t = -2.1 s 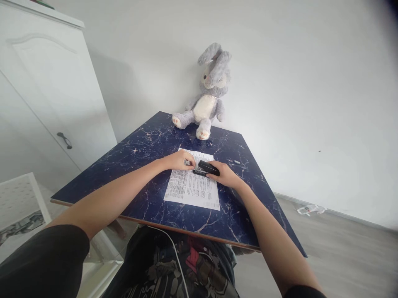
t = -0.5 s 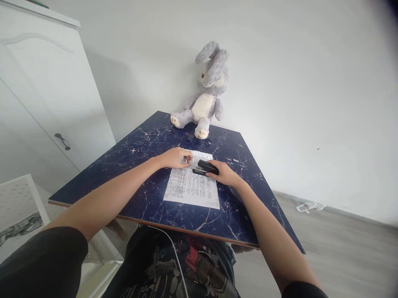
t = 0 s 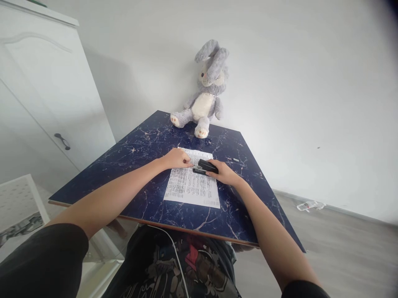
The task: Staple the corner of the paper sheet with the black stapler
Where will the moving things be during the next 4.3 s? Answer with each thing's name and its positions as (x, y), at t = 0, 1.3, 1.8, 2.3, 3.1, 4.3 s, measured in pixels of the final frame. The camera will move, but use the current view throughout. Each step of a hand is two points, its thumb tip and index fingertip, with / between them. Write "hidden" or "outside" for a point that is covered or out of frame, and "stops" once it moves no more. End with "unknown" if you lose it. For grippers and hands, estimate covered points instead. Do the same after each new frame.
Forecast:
black stapler: (206, 167) (212, 164) (226, 165) (224, 166) (236, 167) (202, 168)
left hand: (193, 165)/(180, 164) (198, 164)/(191, 167) (197, 167)/(199, 159) (195, 166)/(198, 158) (198, 168)/(200, 160) (193, 149)/(198, 153)
right hand: (207, 172)/(205, 167) (211, 167)/(210, 161) (224, 168)/(222, 163) (221, 171)/(218, 165) (212, 164)/(210, 159) (204, 165)/(201, 165)

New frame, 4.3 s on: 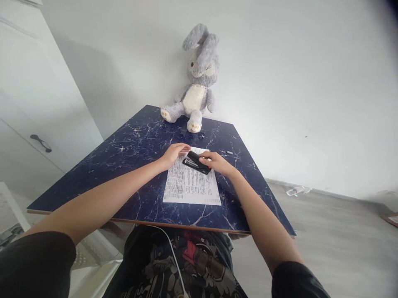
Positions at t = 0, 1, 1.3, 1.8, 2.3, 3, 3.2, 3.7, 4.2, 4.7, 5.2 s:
black stapler: (197, 163) (226, 173) (227, 173) (181, 162) (173, 162) (201, 165) (202, 163) (202, 165) (202, 165) (201, 154) (196, 155)
printed paper sheet: (192, 176) (220, 185) (221, 185) (174, 178) (166, 180) (197, 181) stops
left hand: (186, 144)/(191, 148) (179, 142)/(183, 146) (178, 142)/(182, 147) (165, 128)/(168, 135) (159, 127)/(163, 132) (191, 148)/(192, 152) (190, 147)/(193, 152) (189, 147)/(192, 152) (187, 144)/(191, 151) (187, 143)/(188, 146) (189, 146)/(189, 147)
right hand: (198, 160)/(195, 160) (226, 163)/(223, 164) (217, 154)/(221, 150) (175, 148)/(173, 141) (170, 162)/(167, 159) (200, 167)/(196, 165) (201, 165)/(197, 161) (213, 166)/(200, 158) (213, 168)/(200, 158) (206, 161)/(195, 150) (202, 156)/(189, 152)

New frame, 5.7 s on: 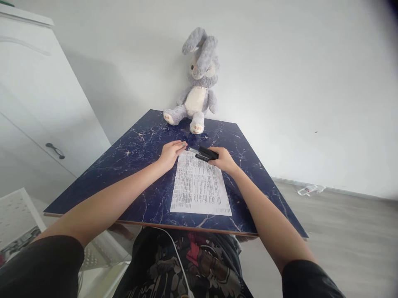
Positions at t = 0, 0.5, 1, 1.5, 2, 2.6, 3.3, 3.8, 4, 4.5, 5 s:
black stapler: (207, 155) (203, 164) stops
strip of staples: (174, 143) (174, 143) (174, 143) (179, 146) (183, 149) (187, 157) (187, 159) (187, 149) (184, 148) (189, 158) (188, 160)
strip of staples: (193, 149) (197, 150) (206, 145) (228, 154) hidden hidden hidden hidden hidden hidden hidden
left hand: (184, 144)/(182, 142) (197, 153)/(195, 148) (193, 150)/(190, 145) (174, 147)/(177, 146) (186, 151)/(186, 149) (189, 164)/(192, 162) (191, 163)/(191, 163) (189, 149)/(188, 148) (184, 148)/(184, 146) (192, 160)/(192, 157) (192, 161)/(191, 159)
right hand: (210, 161)/(203, 153) (203, 156)/(202, 147) (211, 145)/(209, 146) (231, 150)/(231, 150) (217, 149)/(213, 149) (213, 155)/(208, 155) stops

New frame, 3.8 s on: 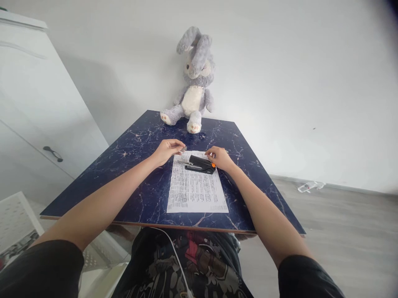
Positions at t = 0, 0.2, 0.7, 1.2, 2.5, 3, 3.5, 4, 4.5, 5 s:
strip of staples: (183, 149) (180, 148) (185, 157) (184, 160) hidden hidden hidden hidden hidden hidden
left hand: (185, 149)/(184, 147) (181, 148)/(181, 145) (189, 159)/(188, 156) (188, 160)/(187, 158) (188, 167)/(188, 161) (187, 168)/(188, 162) (182, 168)/(188, 163) (181, 170)/(189, 159) (185, 175)/(193, 160) (187, 177)/(190, 161)
right hand: (209, 156)/(205, 157) (209, 156)/(205, 157) (209, 156)/(205, 157) (209, 156)/(205, 157) (208, 156)/(205, 158) (209, 156)/(204, 156) (197, 164)/(195, 160) (197, 165)/(195, 162) (194, 167)/(194, 165) (189, 171)/(188, 166)

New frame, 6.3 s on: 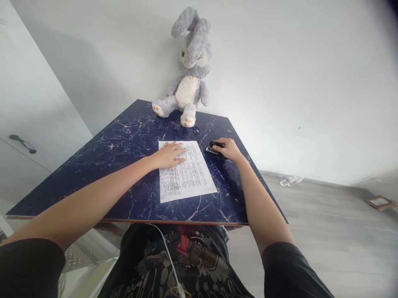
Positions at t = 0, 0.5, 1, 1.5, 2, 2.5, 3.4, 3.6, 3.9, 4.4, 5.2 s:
black stapler: (216, 149) (215, 159) (211, 163) (217, 157) (211, 162) (205, 151) (200, 156) (200, 156) (206, 159) (222, 163) (212, 162)
printed paper sheet: (184, 170) (183, 167) (182, 167) (181, 164) (182, 167) (181, 167) (183, 168) (183, 168) (186, 168) (201, 177) (204, 179)
left hand: (186, 160)/(188, 150) (184, 157)/(188, 151) (190, 166)/(195, 158) (189, 167)/(192, 161) (189, 166)/(194, 157) (190, 168)/(198, 164) (189, 171)/(197, 171) (189, 171)/(197, 171) (189, 165)/(193, 163) (190, 170)/(198, 164) (172, 132)/(173, 140)
right hand: (214, 146)/(213, 145) (209, 160)/(207, 158) (213, 132)/(203, 136) (187, 157)/(186, 149) (210, 166)/(210, 163) (203, 148)/(206, 150) (199, 154)/(202, 156) (199, 155)/(202, 156) (202, 159)/(207, 158) (218, 162)/(223, 161) (213, 153)/(213, 145)

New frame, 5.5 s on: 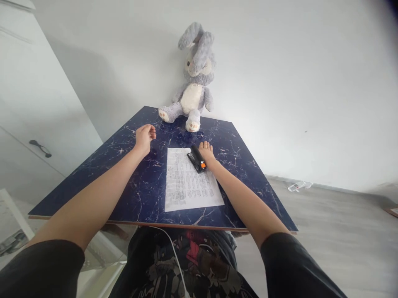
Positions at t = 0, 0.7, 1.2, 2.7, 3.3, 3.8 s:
black stapler: (197, 159) (162, 155) (191, 158) (199, 158) stops
printed paper sheet: (191, 179) (154, 181) (178, 181) (188, 178) stops
left hand: (153, 126)/(154, 130) (146, 122)/(148, 127) (174, 155)/(180, 152) (157, 144)/(155, 146) (185, 143)/(189, 146) (186, 143)/(189, 149)
right hand: (197, 148)/(201, 143) (159, 149)/(160, 150) (194, 153)/(195, 159) (200, 162)/(198, 158) (211, 159)/(201, 153) (214, 162)/(203, 155)

